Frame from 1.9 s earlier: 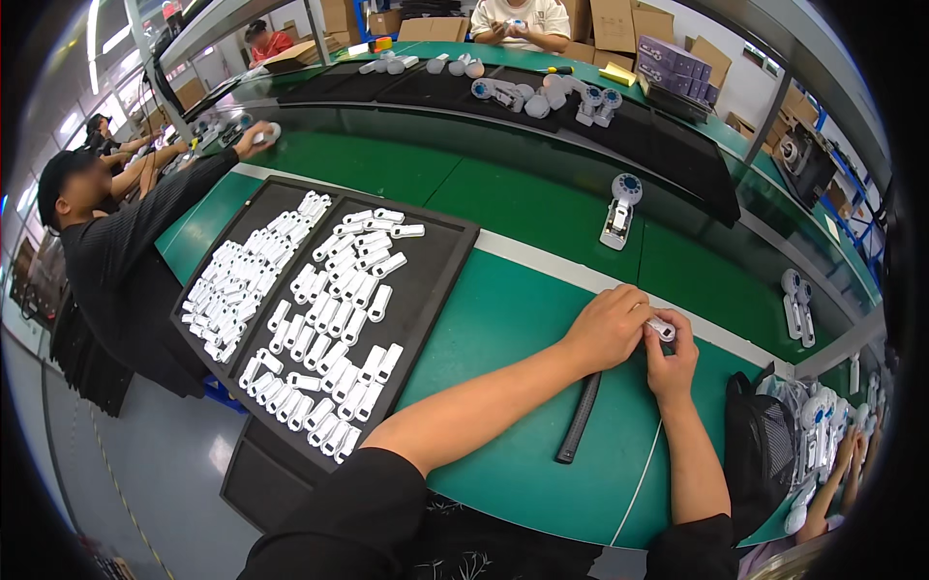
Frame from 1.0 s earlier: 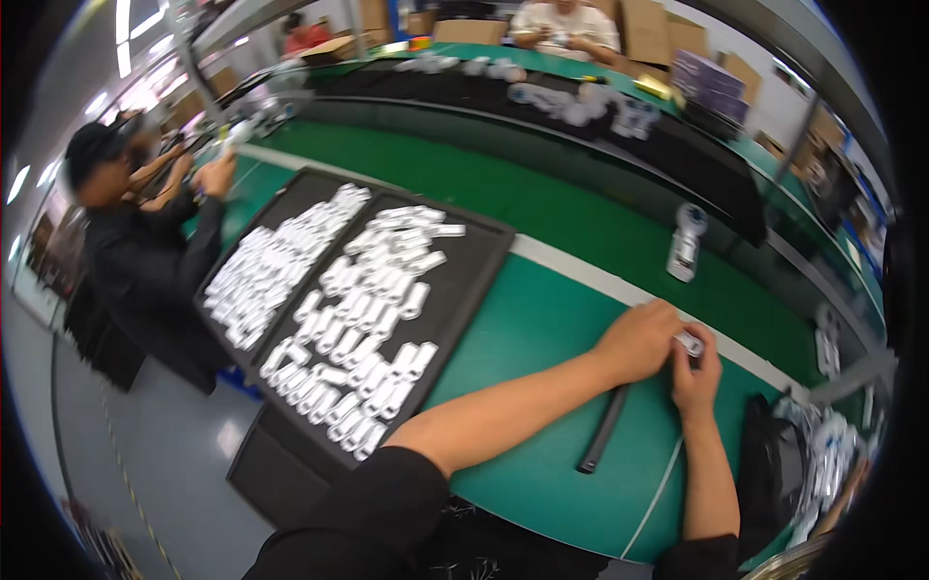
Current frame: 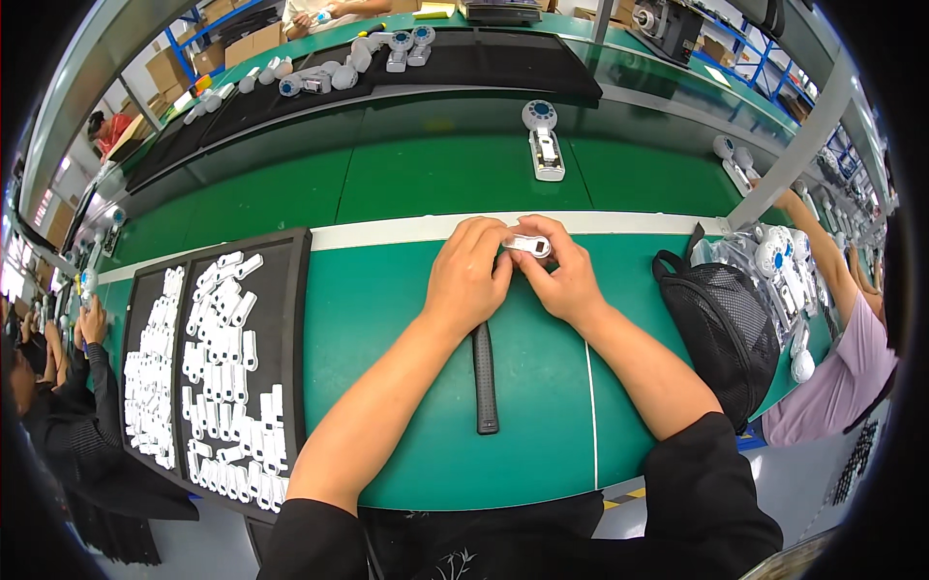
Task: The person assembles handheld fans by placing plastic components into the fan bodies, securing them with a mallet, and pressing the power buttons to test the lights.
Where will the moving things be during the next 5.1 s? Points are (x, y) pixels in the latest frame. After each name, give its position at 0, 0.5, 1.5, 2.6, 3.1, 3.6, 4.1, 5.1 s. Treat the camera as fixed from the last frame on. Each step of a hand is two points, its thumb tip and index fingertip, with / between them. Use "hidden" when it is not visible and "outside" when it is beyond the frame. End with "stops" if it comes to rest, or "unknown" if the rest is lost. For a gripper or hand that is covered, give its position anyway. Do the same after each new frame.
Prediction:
small white plastic cover piece: (528, 245) (528, 244) (556, 232) (549, 225) (543, 228) stops
left hand: (506, 252)/(508, 236) (504, 256)/(513, 237) (527, 250)/(533, 239) (525, 242)/(527, 235) stops
right hand: (519, 253)/(524, 220) (517, 252)/(525, 215) (541, 237)/(546, 201) (545, 226)/(546, 203) (543, 230)/(540, 207) (546, 231)/(541, 216) stops

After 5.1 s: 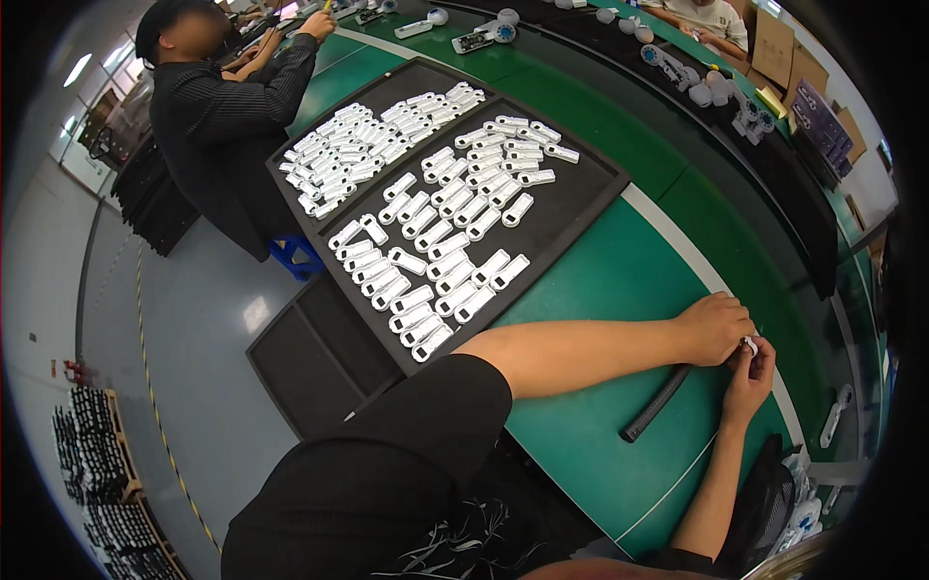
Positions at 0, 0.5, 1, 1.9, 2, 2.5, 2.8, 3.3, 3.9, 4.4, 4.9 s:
left hand: (736, 343)/(743, 334) (744, 345)/(761, 317) (743, 347)/(755, 340) (743, 346)/(751, 339) (743, 346)/(751, 339) (747, 345)/(755, 328) (733, 328)/(746, 308) (735, 345)/(749, 337) (733, 342)/(753, 339) (737, 338)/(750, 327) (737, 337)/(748, 325)

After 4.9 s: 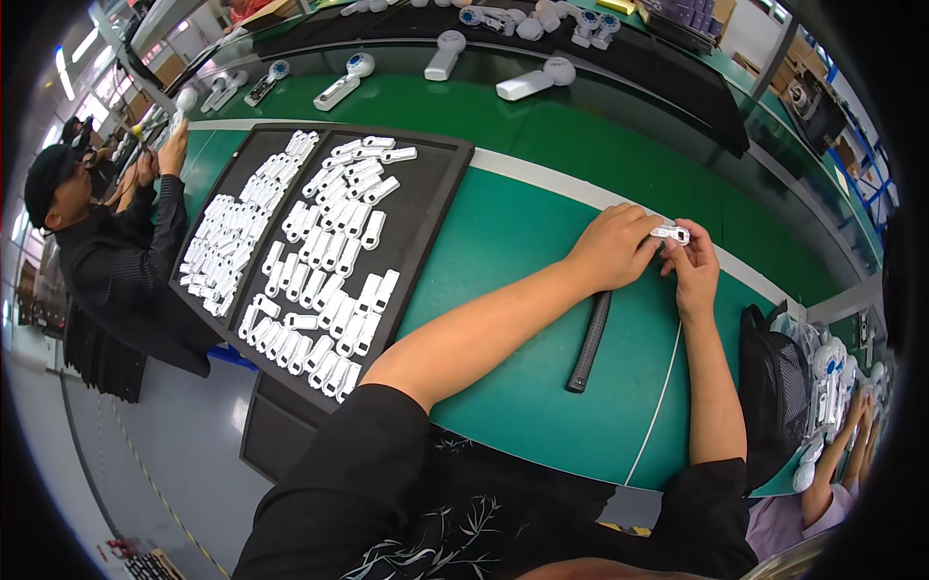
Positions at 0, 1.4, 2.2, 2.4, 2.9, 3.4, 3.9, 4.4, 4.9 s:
small white plastic cover piece: (671, 233) (656, 242) (656, 255) (658, 254) (657, 259) (653, 254) (659, 240) (652, 241) (662, 240)
left hand: (654, 241)/(660, 224) (644, 249)/(647, 238) (643, 257)/(645, 245) (644, 259)/(646, 246) (642, 264)/(645, 252) (636, 254)/(637, 240) (639, 259)/(640, 246) (632, 260)/(634, 248) (644, 259)/(648, 242)
right hand: (671, 240)/(676, 222) (668, 235)/(660, 233) (654, 246)/(650, 254) (654, 247)/(650, 254) (648, 249)/(643, 256) (647, 248)/(648, 251) (652, 241)/(653, 220) (651, 242)/(651, 215) (660, 237)/(661, 216)

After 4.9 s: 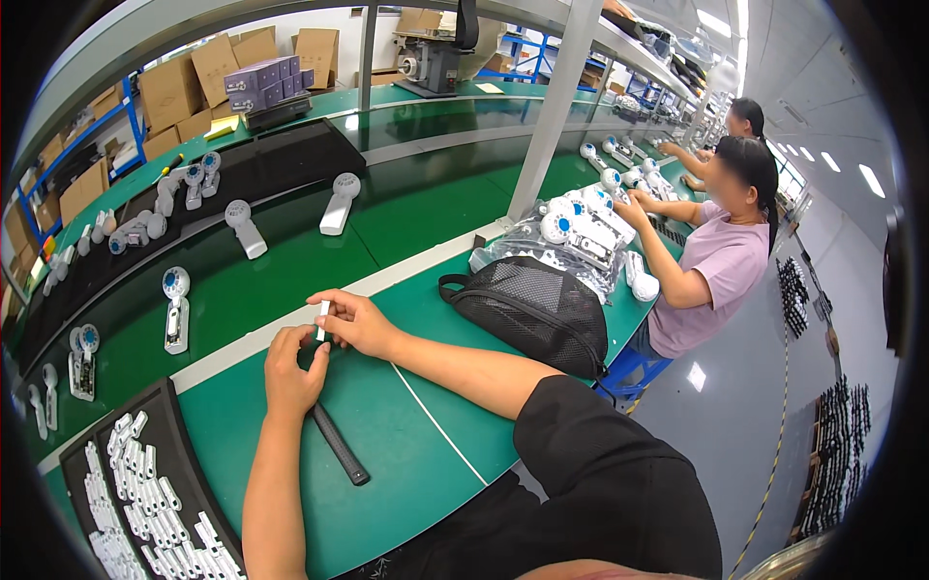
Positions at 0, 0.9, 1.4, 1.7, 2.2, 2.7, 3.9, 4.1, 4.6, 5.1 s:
small white plastic cover piece: (322, 320) (342, 298) (333, 309) (329, 309) (334, 315) hidden (327, 309) (329, 287) (316, 304) (302, 298)
white handheld fan body with blue center: (87, 362) (87, 362) (87, 362) (87, 362) (87, 362) (87, 362) (209, 287) (237, 279) (289, 276) (284, 275)
left hand: (323, 347)/(313, 334) (455, 537)/(391, 525) outside outside (399, 572)/(345, 559) (306, 418)/(271, 373) (228, 309)/(223, 302) (270, 312)/(254, 296) (332, 318)/(293, 281) (321, 318)/(297, 283)
right hand: (318, 321)/(309, 304) (339, 297)/(338, 278) (331, 311)/(331, 287) (328, 314)/(328, 290) (330, 316)/(330, 292) (333, 314)/(334, 297) (325, 303)/(321, 292) (331, 284)/(328, 272) (316, 300)/(321, 280) (313, 297)/(312, 282)

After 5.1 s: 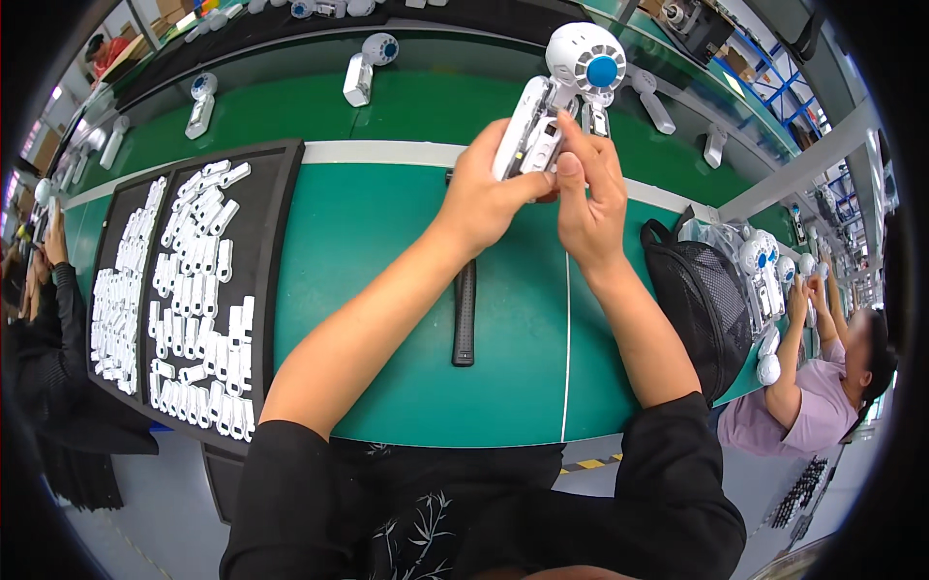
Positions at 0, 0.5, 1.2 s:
small white plastic cover piece: (543, 144) (373, 154) (407, 182)
white handheld fan body with blue center: (555, 107) (360, 115) (397, 138)
mallet with black grip: (466, 275) (505, 246) (612, 338)
left hand: (554, 176)/(539, 126) (407, 175)/(381, 147) (434, 216)/(412, 165)
right hand: (561, 150)/(566, 136) (494, 238)/(514, 230) (570, 285)/(556, 292)

